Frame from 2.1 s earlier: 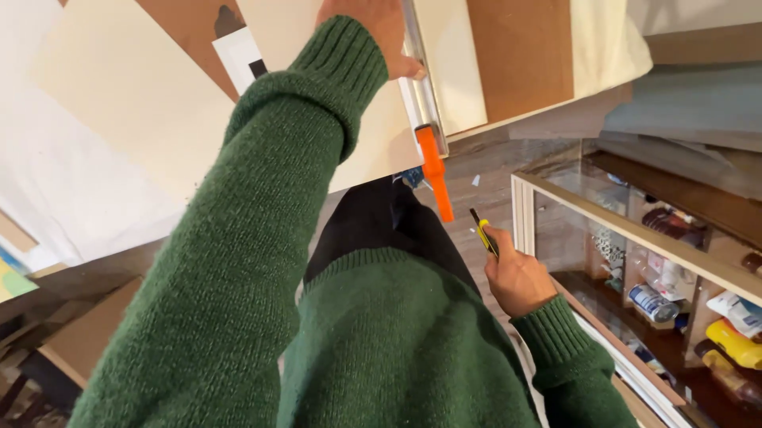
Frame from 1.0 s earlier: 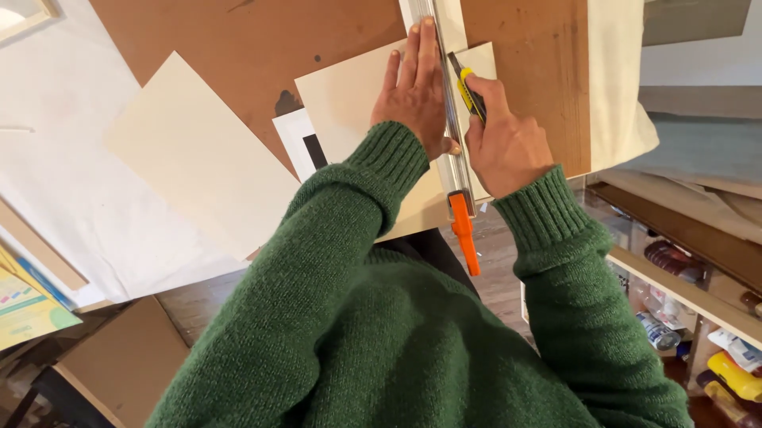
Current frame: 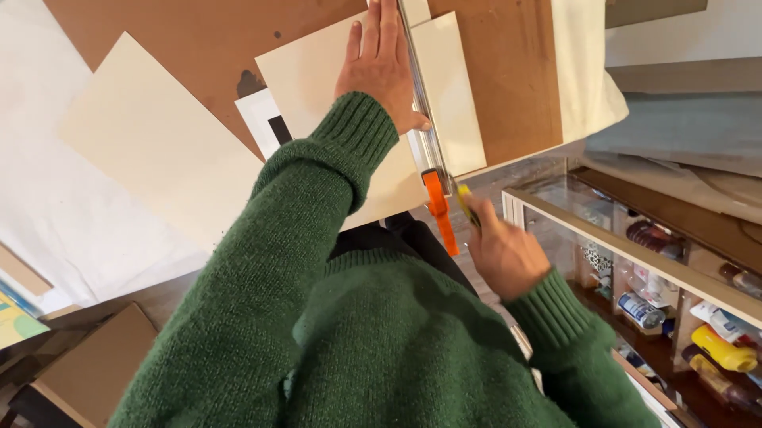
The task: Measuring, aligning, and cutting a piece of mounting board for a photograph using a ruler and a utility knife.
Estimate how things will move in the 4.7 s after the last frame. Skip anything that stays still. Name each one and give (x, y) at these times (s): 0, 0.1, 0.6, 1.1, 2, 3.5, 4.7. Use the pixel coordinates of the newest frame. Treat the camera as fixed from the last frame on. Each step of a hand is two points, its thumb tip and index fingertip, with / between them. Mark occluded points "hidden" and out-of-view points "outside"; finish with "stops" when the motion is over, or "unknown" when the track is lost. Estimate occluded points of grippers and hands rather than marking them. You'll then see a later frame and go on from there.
yellow and black utility knife: (469, 207) (476, 248) (472, 144) (435, 63) (459, 164) (424, 66) (481, 133)
left hand: (427, 126)/(390, 12) (427, 127)/(391, 11) (429, 126)/(393, 10) (426, 122)/(394, 12) (428, 117)/(393, 13) (407, 107)/(398, 49) (434, 139)/(399, 35)
right hand: (475, 230)/(470, 198) (484, 266)/(479, 239) (474, 167)/(481, 128) (438, 90)/(441, 47) (464, 184)/(463, 154) (429, 93)/(429, 49) (482, 159)/(489, 120)

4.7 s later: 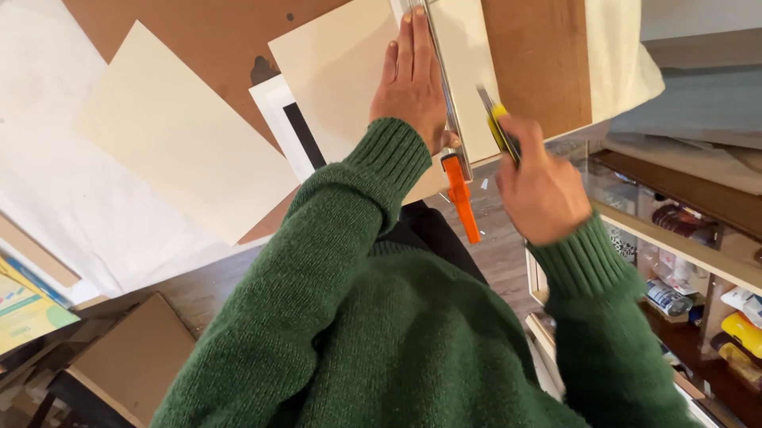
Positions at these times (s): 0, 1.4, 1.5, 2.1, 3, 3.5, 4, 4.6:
yellow and black utility knife: (502, 131) (490, 190) (493, 206) (521, 156) (454, 48) (486, 192) (511, 163) (455, 44)
left hand: (452, 136)/(415, 28) (456, 131)/(420, 25) (459, 139)/(422, 29) (455, 133)/(421, 32) (442, 109)/(426, 20) (453, 130)/(418, 22) (441, 119)/(414, 26) (441, 119)/(416, 25)
right hand: (503, 158)/(511, 117) (494, 210)/(495, 185) (500, 228)/(503, 207) (525, 183)/(536, 147) (456, 80)/(459, 33) (492, 217)/(492, 194) (513, 194)/(521, 156) (454, 72)/(459, 23)

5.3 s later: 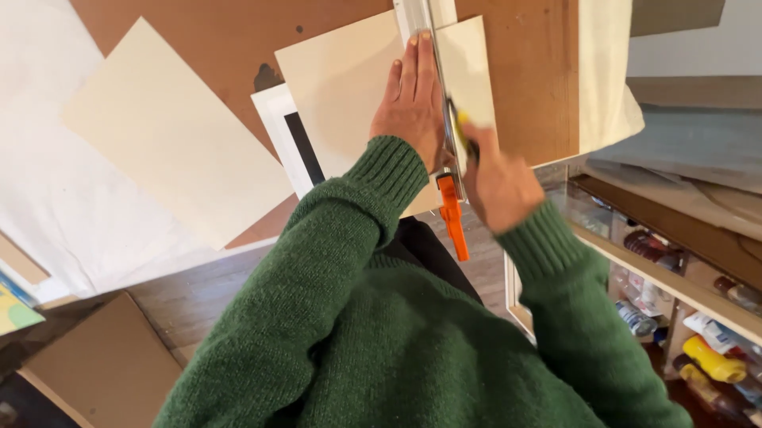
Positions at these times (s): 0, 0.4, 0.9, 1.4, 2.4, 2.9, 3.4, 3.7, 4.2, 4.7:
yellow and black utility knife: (467, 134) (506, 276) (538, 96) (457, 55) (545, 53) (545, 53) (545, 53) (545, 53) (545, 53) outside
orange spring clamp: (451, 215) (451, 215) (451, 215) (451, 215) (451, 194) (569, 259) outside outside stops
left hand: (437, 130)/(421, 52) (458, 141)/(427, 41) (460, 151)/(425, 44) (450, 143)/(428, 39) (459, 150)/(428, 42) (463, 159)/(433, 43) (463, 145)/(434, 45) (458, 135)/(444, 43) (466, 155)/(429, 48) (337, 171)/(289, 147)
right hand: (473, 158)/(471, 125) (511, 295)/(512, 268) (533, 115)/(565, 79) (459, 81)/(471, 28) (442, 224)/(454, 210) (545, 271)/(568, 263) outside (374, 21)/outside (529, 168)/(545, 163) outside

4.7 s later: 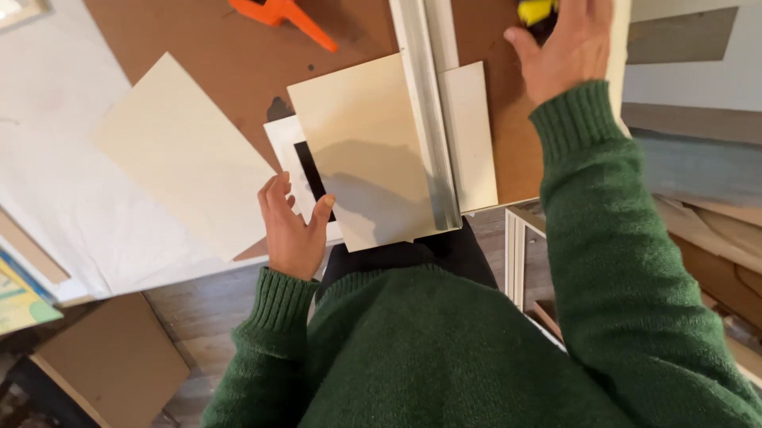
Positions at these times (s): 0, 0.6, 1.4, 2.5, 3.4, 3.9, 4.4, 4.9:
yellow and black utility knife: (537, 10) (208, 59) stops
long metal ruler: (426, 101) (426, 101) (426, 101) (426, 101) (557, 57) (633, 28) (616, 30) (626, 17)
cream mounting board: (369, 155) (369, 155) (369, 155) (369, 155) (473, 87) (556, 46) (557, 43) (590, 16)
narrow cream board offcut: (472, 137) (472, 137) (472, 137) (472, 137) (588, 83) (638, 54) (621, 54) (628, 45)
dark photograph with white border: (311, 176) (311, 176) (311, 176) (311, 176) (399, 128) (459, 93) (471, 91) (462, 66)
left hand: (329, 198)/(285, 173) (284, 192)/(281, 185) (285, 201)/(272, 186) (266, 187)/(269, 173) (355, 143)/(361, 122) (427, 98)/(424, 86) (456, 100)/(431, 55) (604, 100)/(624, 50)
right hand: (515, 33)/outside (505, 145)/(512, 131) (321, 35)/(319, 3) (496, 136)/(502, 118) (613, 91)/(615, 73) (671, 41)/(672, 26) (670, 34)/(672, 17) (686, 24)/(680, 13)

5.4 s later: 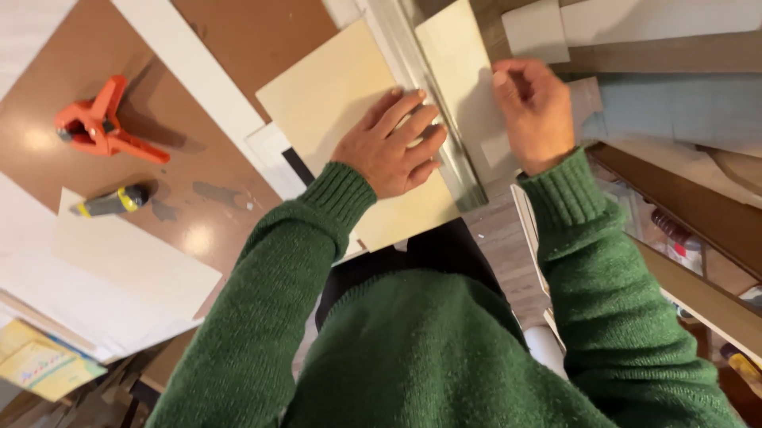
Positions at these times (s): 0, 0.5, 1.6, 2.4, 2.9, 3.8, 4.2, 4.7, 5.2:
long metal ruler: (424, 89) (424, 89) (424, 89) (424, 89) (424, 89) (412, 120) (410, 135) (328, 147) (330, 146)
cream mounting board: (355, 131) (350, 126) (346, 120) (340, 138) (334, 136) (327, 183) (319, 196) (255, 213) (248, 210)
narrow cream board offcut: (468, 89) (448, 91) (441, 61) hidden hidden hidden hidden hidden hidden
dark photograph with white border: (295, 166) (295, 166) (295, 166) (295, 166) (295, 166) (291, 208) (286, 222) (237, 234) (245, 225)
left hand: (436, 160)/(439, 128) (436, 159)/(438, 130) (432, 161)/(444, 131) (426, 171)/(424, 144) (420, 161)/(417, 136) (284, 221)/(269, 203) (269, 224)/(277, 206) (232, 238)/(232, 219) (231, 232)/(236, 215)
right hand: (499, 75)/(499, 66) (459, 87)/(444, 95) (472, 59)/(464, 24) (455, 119)/(455, 110) (435, 121)/(456, 80) (418, 139)/(428, 120) (418, 154)/(422, 136) (333, 171)/(351, 154) (338, 173)/(355, 153)

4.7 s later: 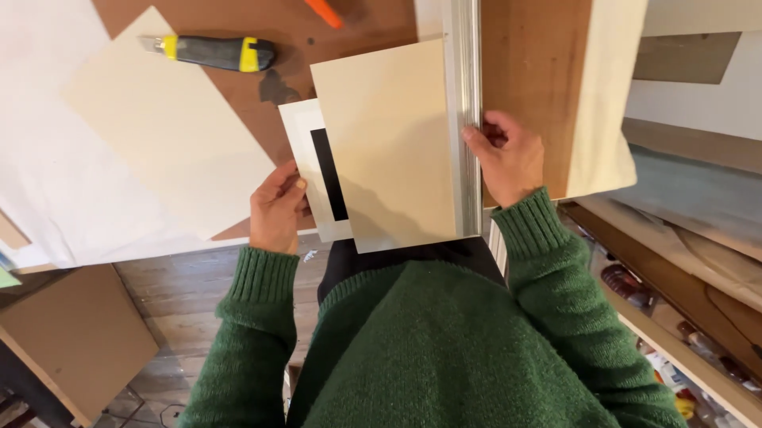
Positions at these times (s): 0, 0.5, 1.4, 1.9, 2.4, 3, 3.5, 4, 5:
long metal ruler: (466, 105) (459, 104) (452, 92) (479, 101) (534, 104) stops
cream mounting board: (391, 147) (383, 141) (385, 122) (385, 122) (385, 122) (394, 125) (395, 123) (391, 119) (420, 50)
dark photograph with white border: (327, 175) (328, 170) (320, 160) stops
left hand: (301, 182)/(303, 161) (299, 175)/(306, 159) (292, 166)/(298, 150) (292, 165)/(297, 150) (289, 166)/(291, 151) (295, 178)/(298, 167) (405, 239)/(402, 194) (405, 225)/(408, 197) (328, 56)/(349, 52)
right hand: (467, 130)/(483, 119) (470, 133)/(488, 119) (460, 107)/(478, 105) (490, 108)/(500, 107) (538, 156)/(545, 165) (467, 220)/(462, 219) (465, 219)/(456, 224) (464, 220)/(458, 226) (438, 239)/(430, 234)

